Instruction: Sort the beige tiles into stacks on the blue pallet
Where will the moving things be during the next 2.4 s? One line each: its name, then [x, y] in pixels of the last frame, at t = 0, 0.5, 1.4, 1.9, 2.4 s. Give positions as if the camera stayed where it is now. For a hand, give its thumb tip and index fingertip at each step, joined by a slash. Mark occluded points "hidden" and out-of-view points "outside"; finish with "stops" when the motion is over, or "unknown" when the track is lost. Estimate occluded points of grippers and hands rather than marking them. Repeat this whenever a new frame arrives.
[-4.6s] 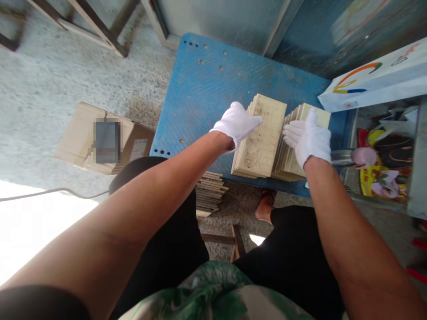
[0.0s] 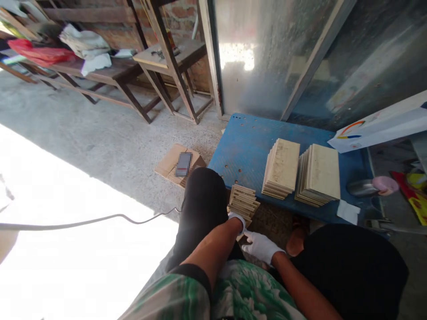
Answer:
plain beige tile: hidden [249, 228] [273, 193] [258, 183] [248, 157]
right hand: [245, 247]/[243, 232] [251, 230]/[249, 226] [281, 187]/[275, 185] [259, 174]/[261, 185] [292, 136]/[286, 143]

